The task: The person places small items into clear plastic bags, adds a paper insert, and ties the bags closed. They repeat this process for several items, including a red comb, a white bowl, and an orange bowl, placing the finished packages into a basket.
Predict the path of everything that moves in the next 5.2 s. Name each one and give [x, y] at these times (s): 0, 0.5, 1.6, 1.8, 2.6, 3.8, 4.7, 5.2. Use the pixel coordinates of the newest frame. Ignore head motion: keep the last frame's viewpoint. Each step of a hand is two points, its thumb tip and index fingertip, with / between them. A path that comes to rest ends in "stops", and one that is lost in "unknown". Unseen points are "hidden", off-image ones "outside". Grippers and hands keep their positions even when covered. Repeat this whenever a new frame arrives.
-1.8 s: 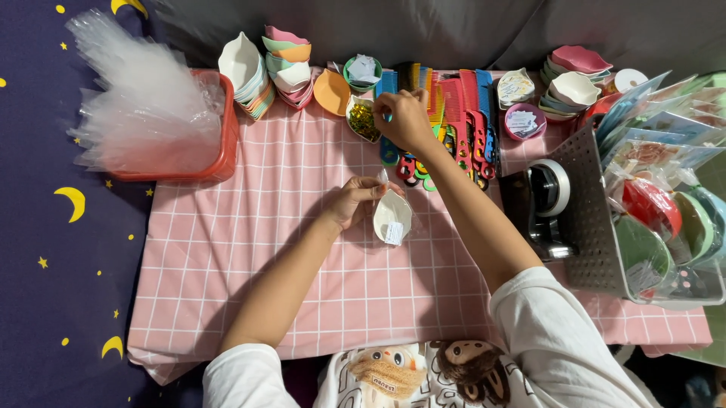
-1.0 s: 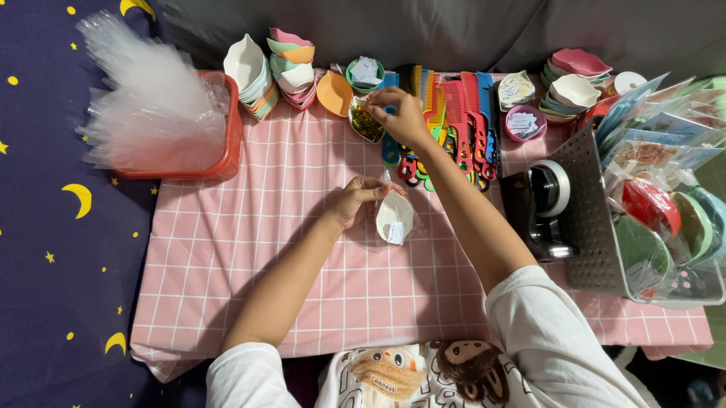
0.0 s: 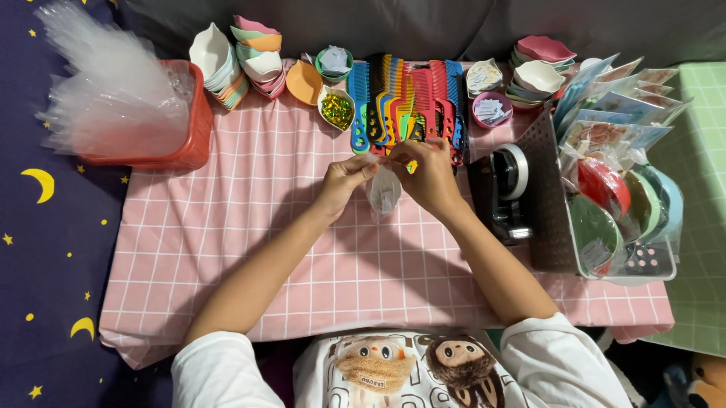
white bowl in clear bag: [383, 189] [410, 188] [394, 206] [392, 205] [388, 191] [390, 196] [410, 195] [401, 201]
gold twist tie: [383, 160] [407, 155] [396, 170] [395, 172] [397, 166] [397, 169] [411, 165] [405, 167]
left hand: [381, 165]/[383, 162] [411, 161]/[407, 149] [404, 176]/[389, 158] [404, 180]/[390, 161] [397, 171]/[395, 162] [393, 173]/[396, 166] [408, 177]/[412, 169] [403, 170]/[401, 163]
right hand: [391, 167]/[389, 158] [415, 158]/[415, 141] [402, 187]/[398, 173] [398, 188]/[395, 179] [397, 171]/[399, 167] [398, 170]/[397, 169] [410, 161]/[411, 154] [407, 164]/[411, 160]

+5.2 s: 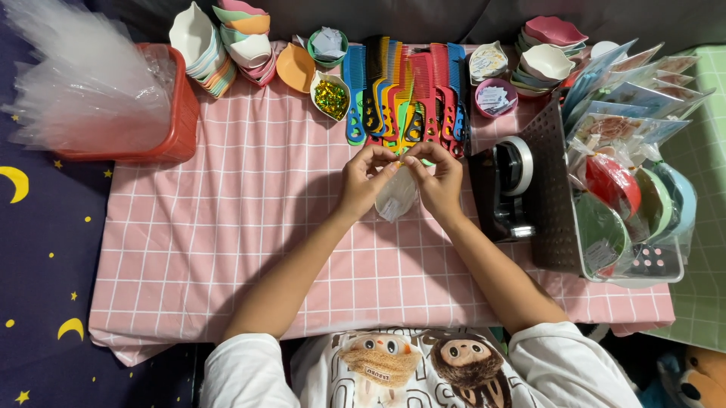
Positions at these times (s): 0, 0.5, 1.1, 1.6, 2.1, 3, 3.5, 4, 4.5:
white bowl in clear bag: [396, 195] [399, 205] [407, 211] [412, 215] [391, 216] [402, 200] [400, 186] [602, 202] [722, 261]
left hand: [398, 163]/[396, 155] [409, 171]/[407, 172] [402, 176]/[407, 173] [407, 182]/[405, 175] [402, 177]/[398, 175] [392, 154]/[396, 156] [380, 148]/[387, 141] [387, 165]/[393, 155] [387, 168]/[394, 163]
right hand: [402, 156]/[406, 152] [404, 157]/[403, 158] [401, 160]/[401, 160] [396, 165]/[397, 167] [393, 166]/[392, 165] [390, 169]/[394, 165] [409, 155]/[413, 154] [680, 179]/[704, 191] outside

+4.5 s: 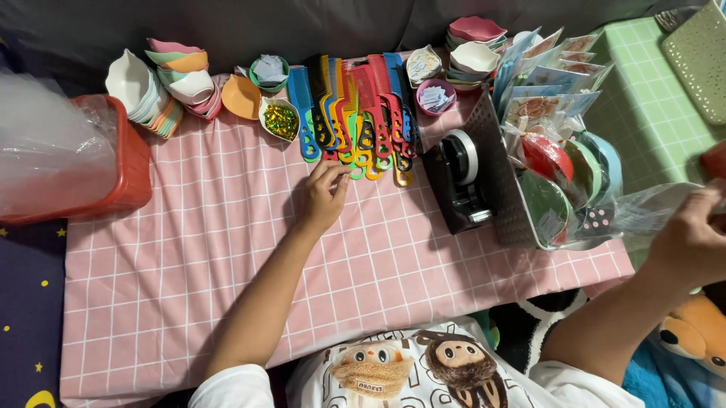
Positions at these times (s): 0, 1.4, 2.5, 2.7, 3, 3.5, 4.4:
white bowl in clear bag: [651, 209] [606, 211] stops
orange leaf-shaped bowl: [242, 96] [242, 96] [280, 156] [348, 200] [366, 226] [363, 219] [368, 201]
left hand: [344, 177]/[350, 172] [265, 167]/[269, 146] [286, 186]/[286, 177] [346, 230]/[349, 221] [357, 254]/[365, 236] [83, 185]/[47, 169] outside/[8, 128]
right hand: [721, 183]/[721, 194] [369, 214]/[363, 181] [365, 215]/[361, 188] [370, 197]/[362, 167] [369, 202]/[363, 192] [369, 200]/[365, 182] [389, 202]/[364, 179]

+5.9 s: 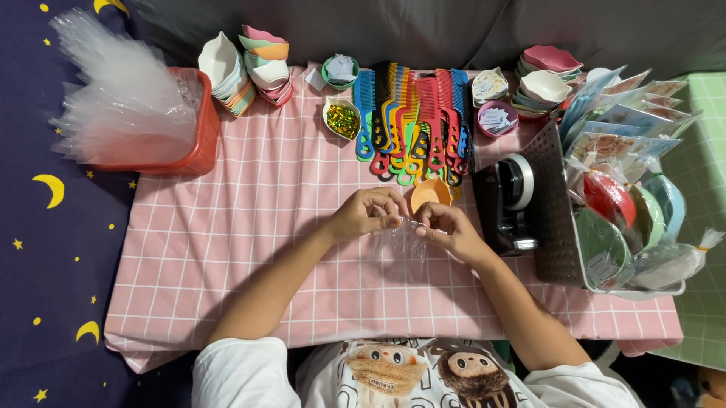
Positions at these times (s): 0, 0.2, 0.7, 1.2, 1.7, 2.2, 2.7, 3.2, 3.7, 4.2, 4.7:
orange leaf-shaped bowl: [430, 197] [430, 197] [431, 202] [434, 202] [417, 155] [418, 156] [407, 180] [402, 181] [397, 192] [391, 185] [383, 168]
clear plastic bag: [400, 249] [393, 268] [394, 228] [383, 229] [382, 246] [384, 246] [379, 240] [381, 235] [375, 228] [373, 221] [366, 202]
left hand: [404, 223]/[395, 226] [394, 220]/[386, 225] [371, 189]/[370, 197] [370, 186]/[368, 192] [380, 202]/[379, 206] [379, 202]/[378, 208] [380, 205]/[380, 204] [384, 196]/[380, 192] [387, 186]/[380, 164] [379, 180]/[375, 161] [371, 177]/[377, 163]
right hand: [414, 233]/[421, 232] [420, 226]/[424, 231] [444, 189]/[446, 180] [453, 195]/[451, 174] [443, 154]/[447, 133] [424, 173]/[409, 122] [408, 168]/[403, 158] [399, 163]/[394, 156] [391, 171]/[389, 170] [399, 194]/[394, 146] [393, 167]/[397, 131]

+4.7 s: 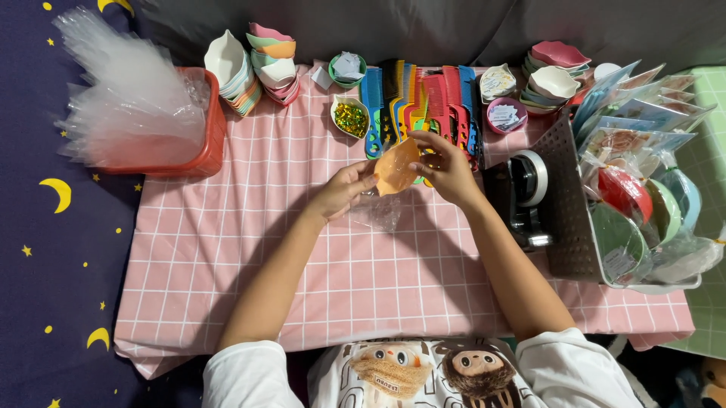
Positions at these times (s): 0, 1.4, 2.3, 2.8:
orange leaf-shaped bowl: [397, 167] [346, 154] [387, 165] [391, 170]
clear plastic bag: [380, 201] [342, 181] [379, 190] [385, 194]
small white paper insert: hidden [368, 77] [399, 127] [400, 138]
left hand: [385, 175]/[390, 161] [332, 158]/[338, 141] [378, 186]/[377, 148] [383, 191]/[382, 151]
right hand: [407, 165]/[411, 129] [382, 80]/[376, 70] [403, 122]/[399, 116] [406, 126]/[393, 122]

